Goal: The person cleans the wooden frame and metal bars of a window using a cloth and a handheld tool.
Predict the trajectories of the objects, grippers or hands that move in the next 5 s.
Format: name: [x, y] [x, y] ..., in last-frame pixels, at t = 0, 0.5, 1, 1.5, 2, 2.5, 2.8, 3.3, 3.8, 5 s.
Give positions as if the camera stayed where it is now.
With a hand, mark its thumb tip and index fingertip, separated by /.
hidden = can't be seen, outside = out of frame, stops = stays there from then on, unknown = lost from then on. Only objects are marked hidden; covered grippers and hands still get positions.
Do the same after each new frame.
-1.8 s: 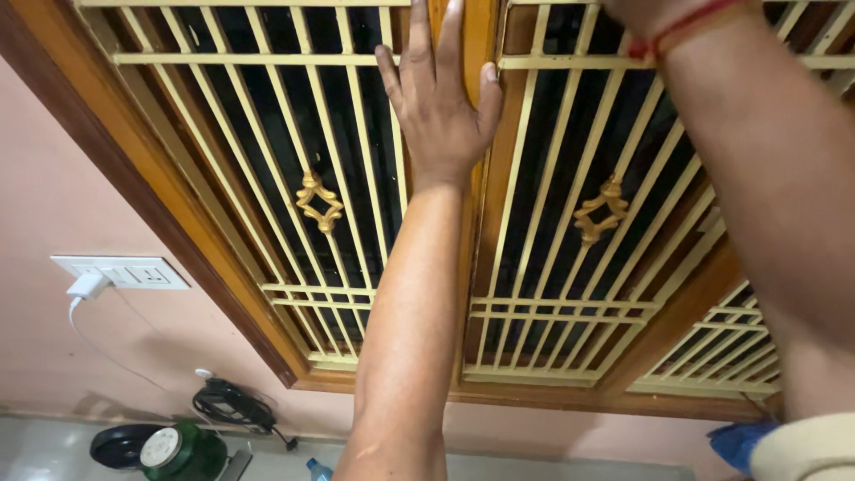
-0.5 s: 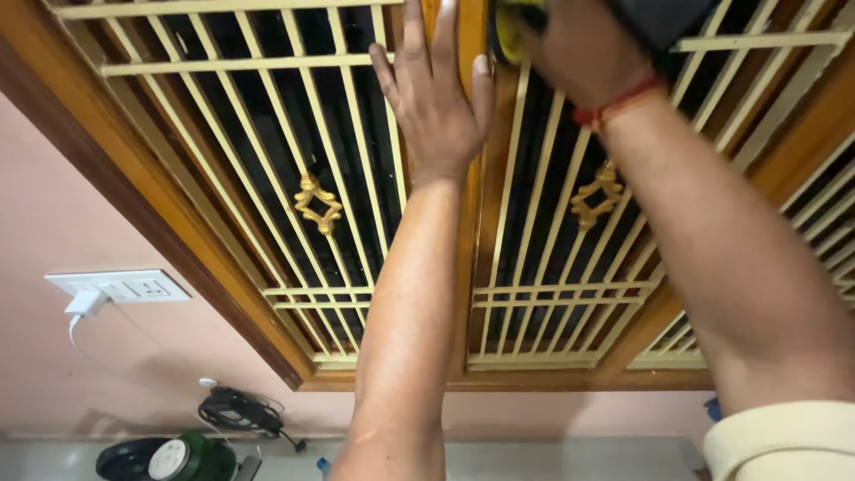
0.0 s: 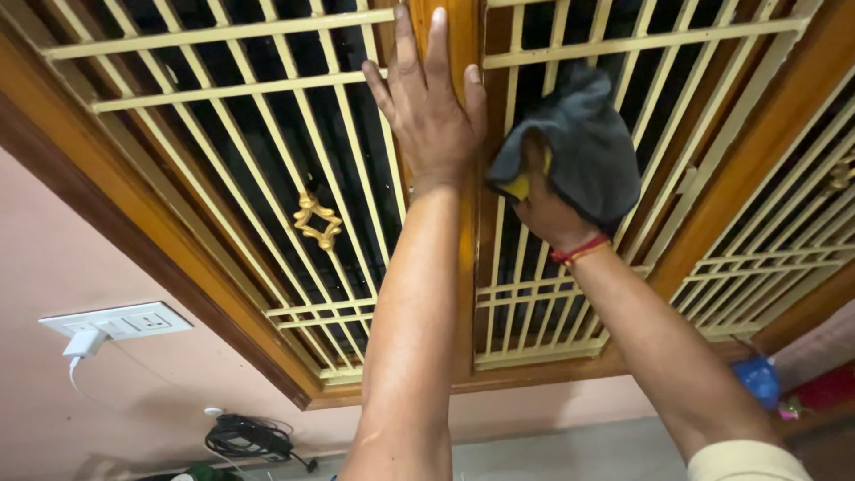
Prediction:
grey and yellow cleaning cloth: [574, 144] [569, 117] [589, 171] [541, 213] [550, 254] [669, 67] [584, 95] [639, 99] [644, 85] [670, 80]
right hand: [507, 185]/[530, 124] [496, 161]/[507, 111] [535, 165]/[584, 125] [525, 195]/[529, 183] [552, 250]/[555, 239] [586, 67]/[640, 0] [578, 50]/[599, 31] [586, 80]/[615, 78] [575, 99]/[617, 49] [653, 90]/[707, 39]

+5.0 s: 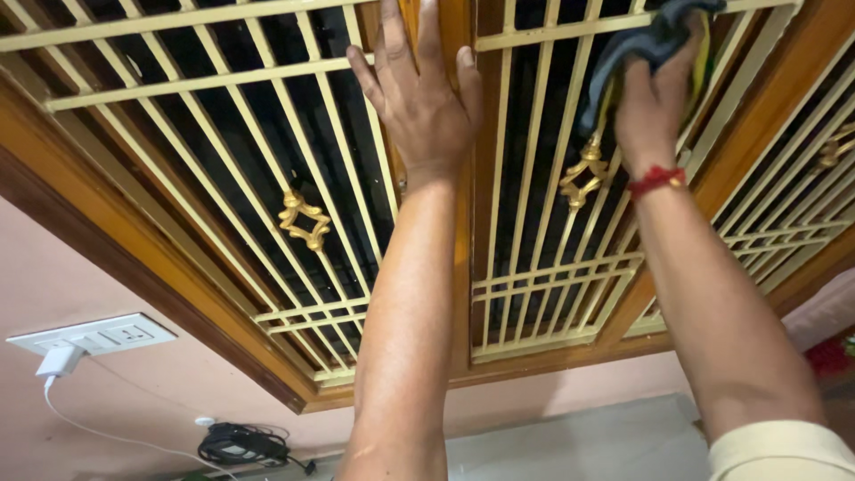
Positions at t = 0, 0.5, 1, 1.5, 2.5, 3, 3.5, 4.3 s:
grey and yellow cleaning cloth: [652, 60] [657, 122] [628, 184] [682, 99] [665, 160] [695, 114] [610, 242] [608, 242]
left hand: [459, 49]/[425, 0] [456, 45]/outside [454, 46]/outside [438, 48]/outside [443, 48]/outside [450, 51]/[414, 4] [455, 52]/[419, 4] [466, 56]/[426, 9]
right hand: [636, 71]/[687, 16] [650, 116]/[657, 88] [619, 173]/[621, 168] [674, 99]/[686, 75] [624, 137]/[650, 124] [675, 92]/[693, 61] [607, 245]/[613, 231] [581, 236]/[579, 237]

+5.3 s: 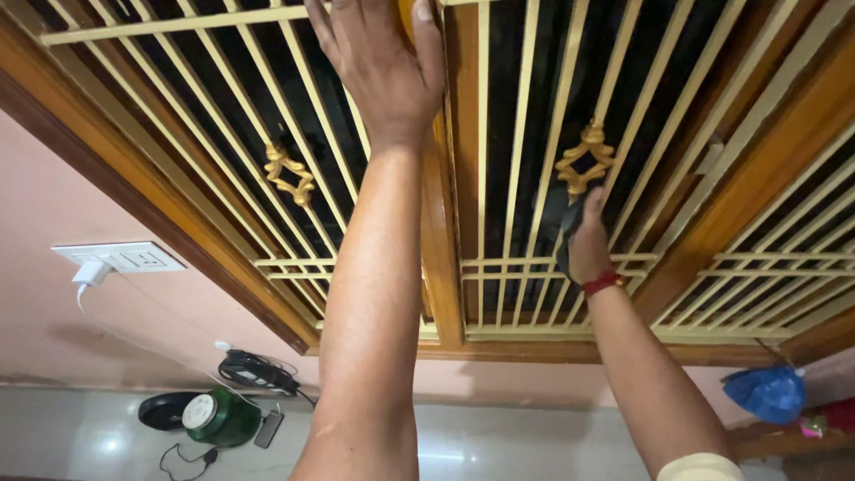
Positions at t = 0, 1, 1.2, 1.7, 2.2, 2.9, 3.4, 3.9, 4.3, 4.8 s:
grey and yellow cleaning cloth: [572, 227] [526, 163] [523, 168] [510, 260] [510, 206] [517, 270] [748, 175] [748, 127] [638, 265] [784, 77]
left hand: [419, 8]/outside [417, 5]/outside [415, 5]/outside [414, 2]/outside [418, 14]/outside [430, 12]/outside [472, 33]/outside [507, 85]/[522, 9] [506, 79]/[512, 7] [514, 85]/[517, 15]
right hand: [600, 193]/[575, 185] [539, 152]/[523, 135] [537, 145]/[515, 135] [516, 224]/[506, 238] [532, 178]/[517, 166] [529, 289]/[520, 276] [730, 163]/[793, 133] [685, 103]/[721, 65] [616, 239]/[622, 227] [796, 73]/[813, 38]

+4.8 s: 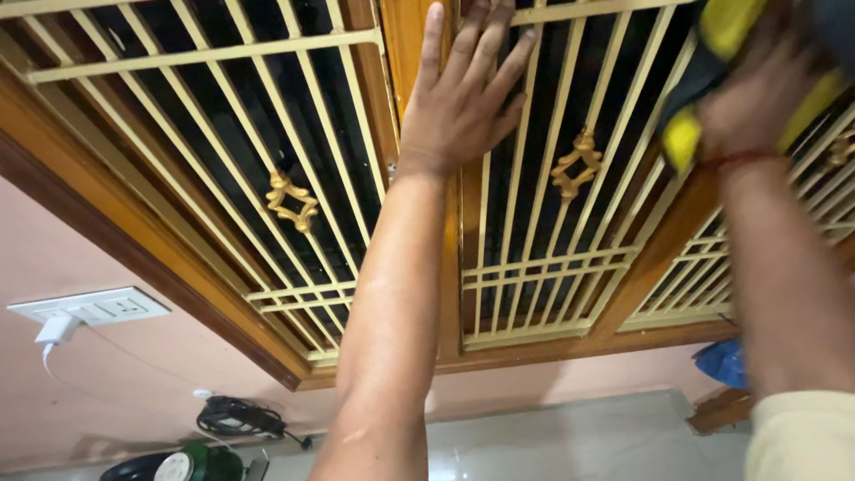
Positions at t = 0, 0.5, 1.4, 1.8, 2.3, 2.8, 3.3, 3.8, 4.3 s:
grey and yellow cleaning cloth: [741, 67] [670, 203] [660, 248] [531, 282] [645, 264] [468, 298] [610, 265] [641, 250] [674, 234]
left hand: [524, 90]/[526, 26] [523, 83]/[526, 24] [531, 85]/[535, 29] [529, 92]/[537, 40] [530, 82]/[540, 33] [512, 80]/[518, 34] [507, 80]/[516, 33] [504, 84]/[507, 37] [514, 87]/[509, 41]
right hand: [751, 62]/[761, 32] [651, 202]/[672, 180] [631, 252]/[672, 227] [487, 285]/[498, 268] [598, 257]/[611, 245] [447, 319]/[448, 304] [599, 265]/[604, 245] unknown

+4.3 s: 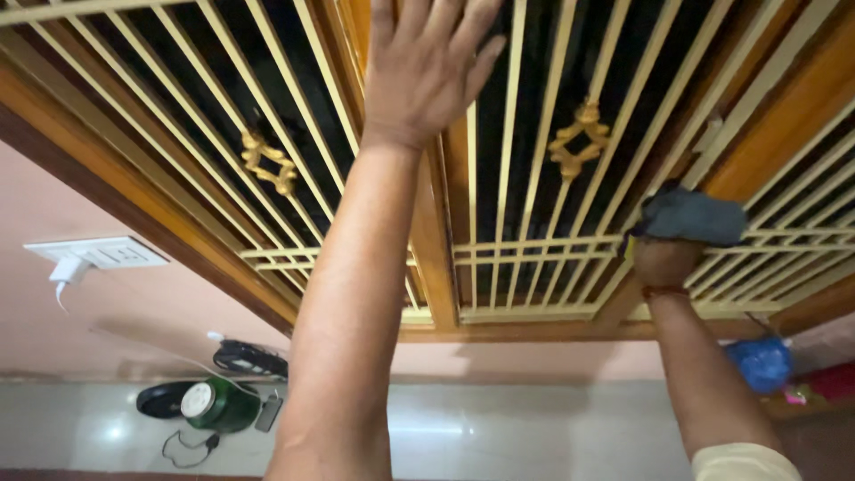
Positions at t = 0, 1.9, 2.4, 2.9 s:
grey and yellow cleaning cloth: [687, 220] [496, 270] [625, 262] [583, 279]
right hand: [650, 208]/[656, 191] [473, 276]/[479, 262] [571, 248]/[586, 237] [548, 285]/[557, 265]

